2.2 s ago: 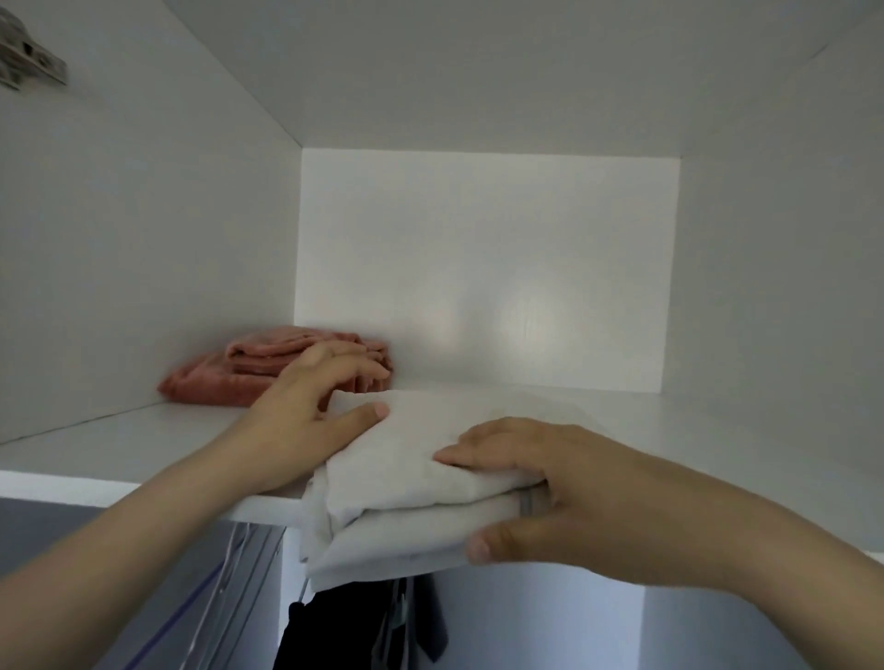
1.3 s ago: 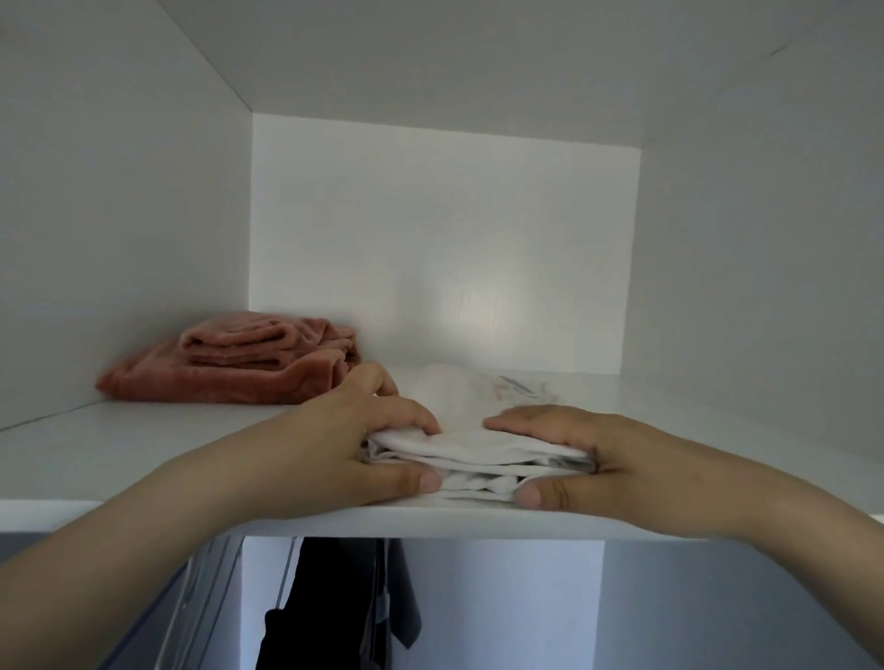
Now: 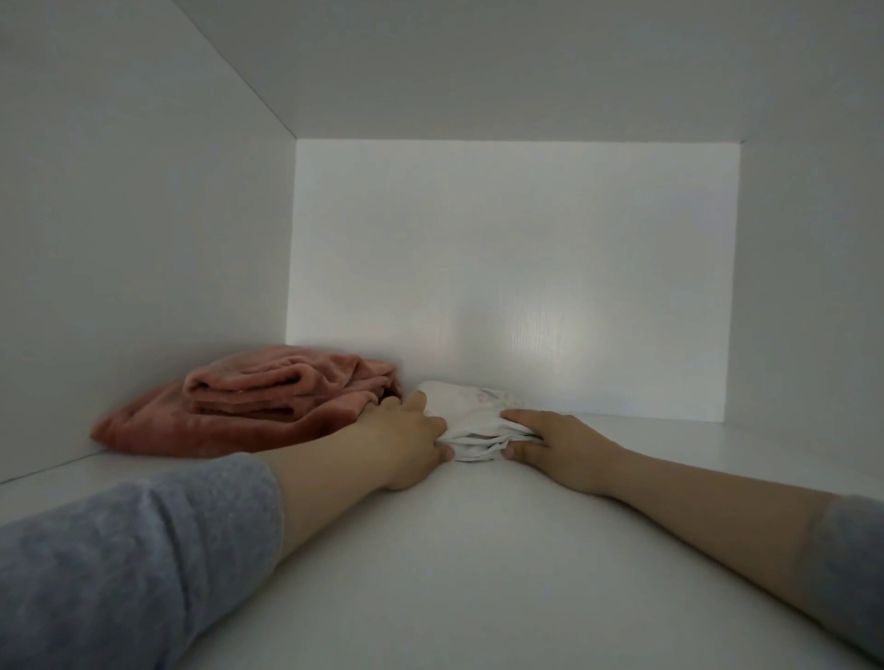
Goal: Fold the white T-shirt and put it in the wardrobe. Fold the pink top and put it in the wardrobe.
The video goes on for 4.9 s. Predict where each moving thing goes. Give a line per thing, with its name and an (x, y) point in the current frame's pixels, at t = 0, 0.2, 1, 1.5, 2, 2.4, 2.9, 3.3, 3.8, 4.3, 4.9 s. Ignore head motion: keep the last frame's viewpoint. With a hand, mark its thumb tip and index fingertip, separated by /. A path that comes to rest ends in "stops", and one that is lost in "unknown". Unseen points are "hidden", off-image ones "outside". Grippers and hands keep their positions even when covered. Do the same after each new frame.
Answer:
left hand: (451, 444)/(438, 425) (442, 442)/(430, 428) (444, 469)/(426, 432) (503, 559)/(468, 546) outside unknown
right hand: (501, 443)/(498, 407) (500, 441)/(496, 407) (522, 474)/(541, 433) (593, 593)/(573, 532) outside unknown

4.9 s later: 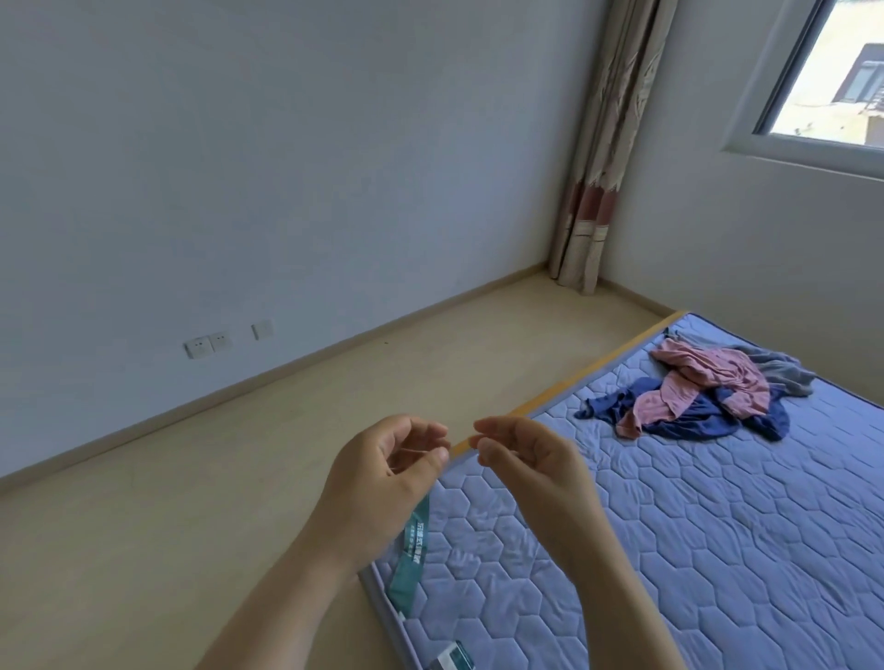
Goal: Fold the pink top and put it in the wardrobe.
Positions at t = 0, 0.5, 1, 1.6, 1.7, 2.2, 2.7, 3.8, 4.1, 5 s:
left hand: (441, 449)/(449, 436) (379, 306)/(383, 297) (281, 248)/(285, 241) (297, 214)/(301, 209) (312, 203)/(316, 198) (399, 192)/(402, 188) (456, 183)/(459, 179) (612, 195)/(615, 193) (648, 194)/(651, 193) (746, 237)/(749, 239)
right hand: (483, 443)/(475, 429) (415, 305)/(409, 294) (317, 254)/(312, 245) (325, 222)/(323, 214) (340, 213)/(340, 206) (418, 204)/(421, 199) (467, 197)/(472, 196) (621, 215)/(623, 212) (655, 215)/(658, 215) (745, 265)/(750, 260)

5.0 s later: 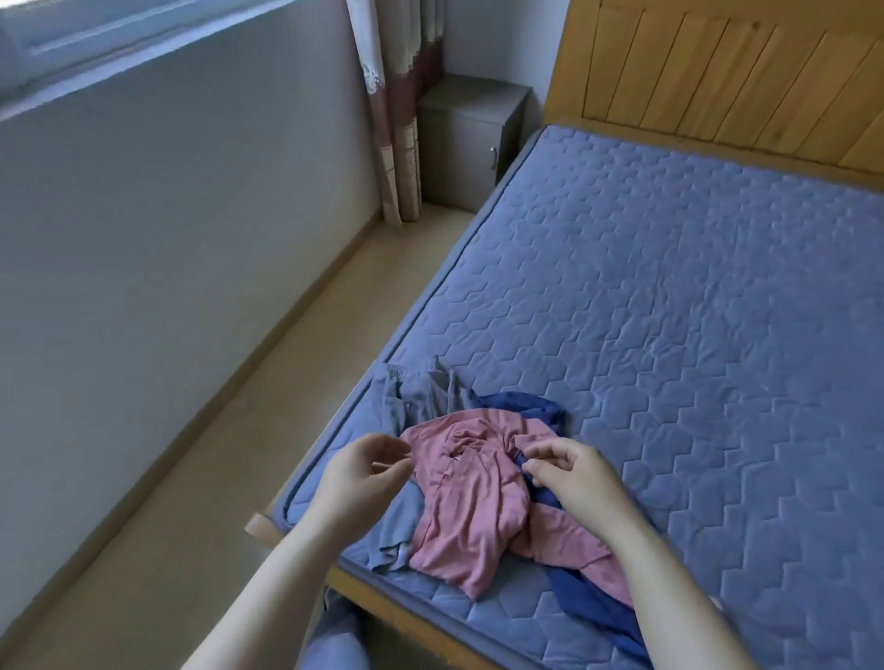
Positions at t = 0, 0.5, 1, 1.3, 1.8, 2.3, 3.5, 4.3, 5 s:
pink button-up top: (472, 486) (472, 486) (472, 486) (472, 486) (474, 473) (458, 438) (437, 282) (394, 250) (450, 289)
left hand: (409, 457)/(412, 451) (370, 397)/(376, 396) (369, 434)/(374, 431) (381, 450)/(387, 450) (390, 447)/(398, 446) (390, 409)/(397, 409) (427, 239)/(389, 243) outside (377, 185)/(381, 170)
right hand: (527, 465)/(521, 456) (461, 442)/(458, 432) (447, 465)/(440, 462) (445, 483)/(445, 478) (452, 484)/(448, 481) (483, 412)/(472, 399) outside (412, 237)/(428, 242) (464, 2)/(444, 26)

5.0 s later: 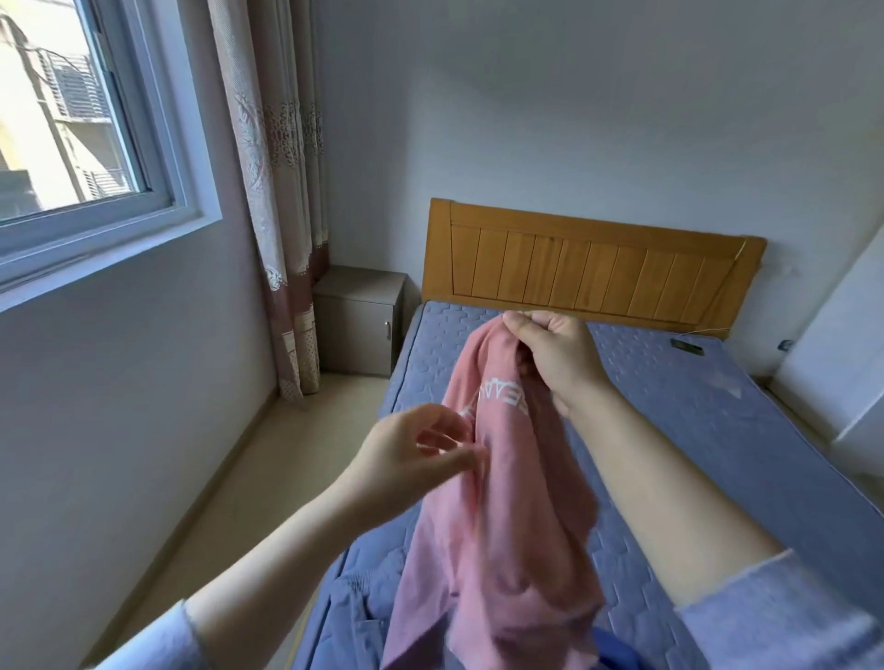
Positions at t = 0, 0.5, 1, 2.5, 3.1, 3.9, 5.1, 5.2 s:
pink button-up top: (508, 511) (467, 524) (453, 527) (508, 483) (427, 491) (496, 500) (565, 456) (571, 460)
left hand: (485, 455)/(472, 436) (480, 384)/(447, 402) (465, 352)/(453, 377) (438, 314)/(458, 324) (457, 282)/(480, 294) (416, 327)/(439, 347) (498, 380)/(475, 354) (513, 375)/(502, 349)
right hand: (507, 316)/(500, 332) (527, 325)/(514, 318) (480, 448)/(483, 418) (599, 336)/(597, 334) (488, 401)/(481, 382) (542, 288)/(530, 307) (637, 237)/(625, 252) (634, 237)/(620, 251)

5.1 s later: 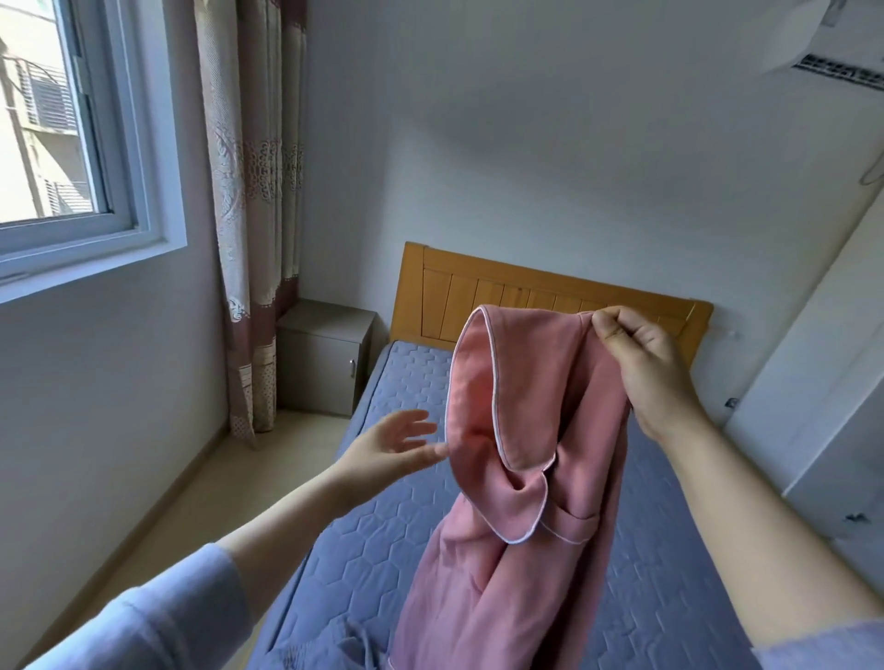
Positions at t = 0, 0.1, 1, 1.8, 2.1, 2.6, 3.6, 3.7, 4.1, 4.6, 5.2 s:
pink button-up top: (518, 532) (524, 537) (446, 525) (443, 625) outside outside outside outside outside outside outside
left hand: (453, 446)/(433, 414) (467, 446)/(461, 410) (415, 356)/(390, 376) (379, 440)/(331, 446) (386, 585)/(332, 595) outside (377, 631)/(362, 644) (386, 614)/(373, 625) (387, 598)/(382, 604) (407, 604)/(395, 619) (403, 586)/(411, 585)
right hand: (592, 313)/(581, 327) (589, 313)/(576, 326) (585, 398)/(576, 402) (616, 489)/(634, 516) outside outside (553, 666)/(555, 669) (546, 645)/(546, 649) (517, 625)/(519, 632) (484, 632)/(484, 641) (469, 598)/(465, 599)

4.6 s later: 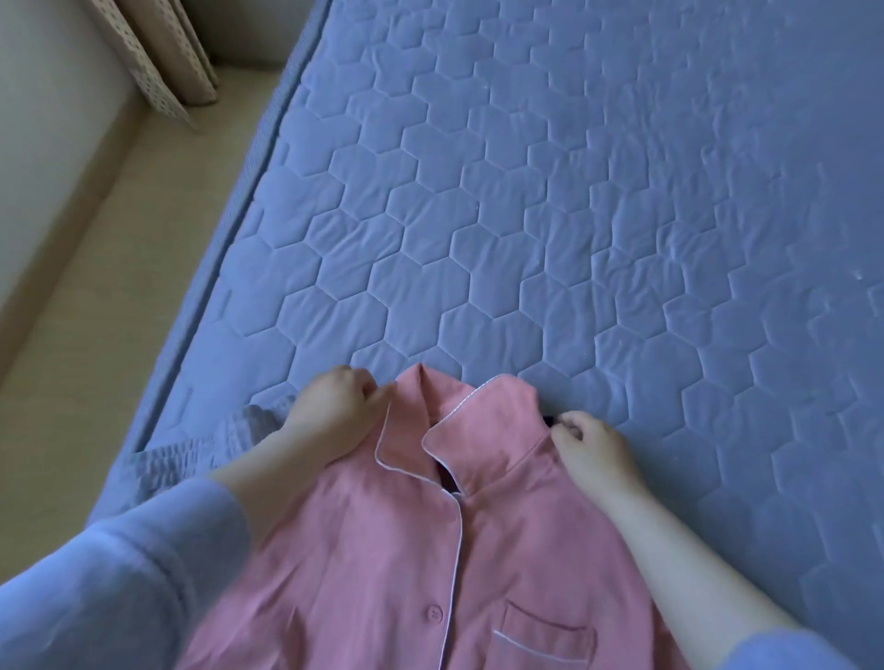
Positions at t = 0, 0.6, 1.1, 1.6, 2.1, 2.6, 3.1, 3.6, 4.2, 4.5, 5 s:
pink button-up top: (442, 580) (447, 548) (446, 562) (448, 574) (434, 606) outside outside outside outside outside outside
left hand: (391, 379)/(369, 405) (388, 343)/(404, 342) (409, 408)/(448, 394) (447, 403)/(456, 363) (264, 445)/(267, 431) (165, 611)/(166, 595) outside outside (313, 630)/(267, 643) (257, 616)/(279, 584) (321, 627)/(279, 661)
right hand: (553, 424)/(551, 437) (524, 365)/(517, 368) (471, 435)/(458, 430) (514, 429)/(501, 413) (461, 475)/(441, 465) (231, 502)/(222, 474) (337, 534)/(341, 521) (335, 557)/(337, 522) (349, 548)/(344, 548) (334, 527)/(334, 532) (364, 523)/(355, 529)

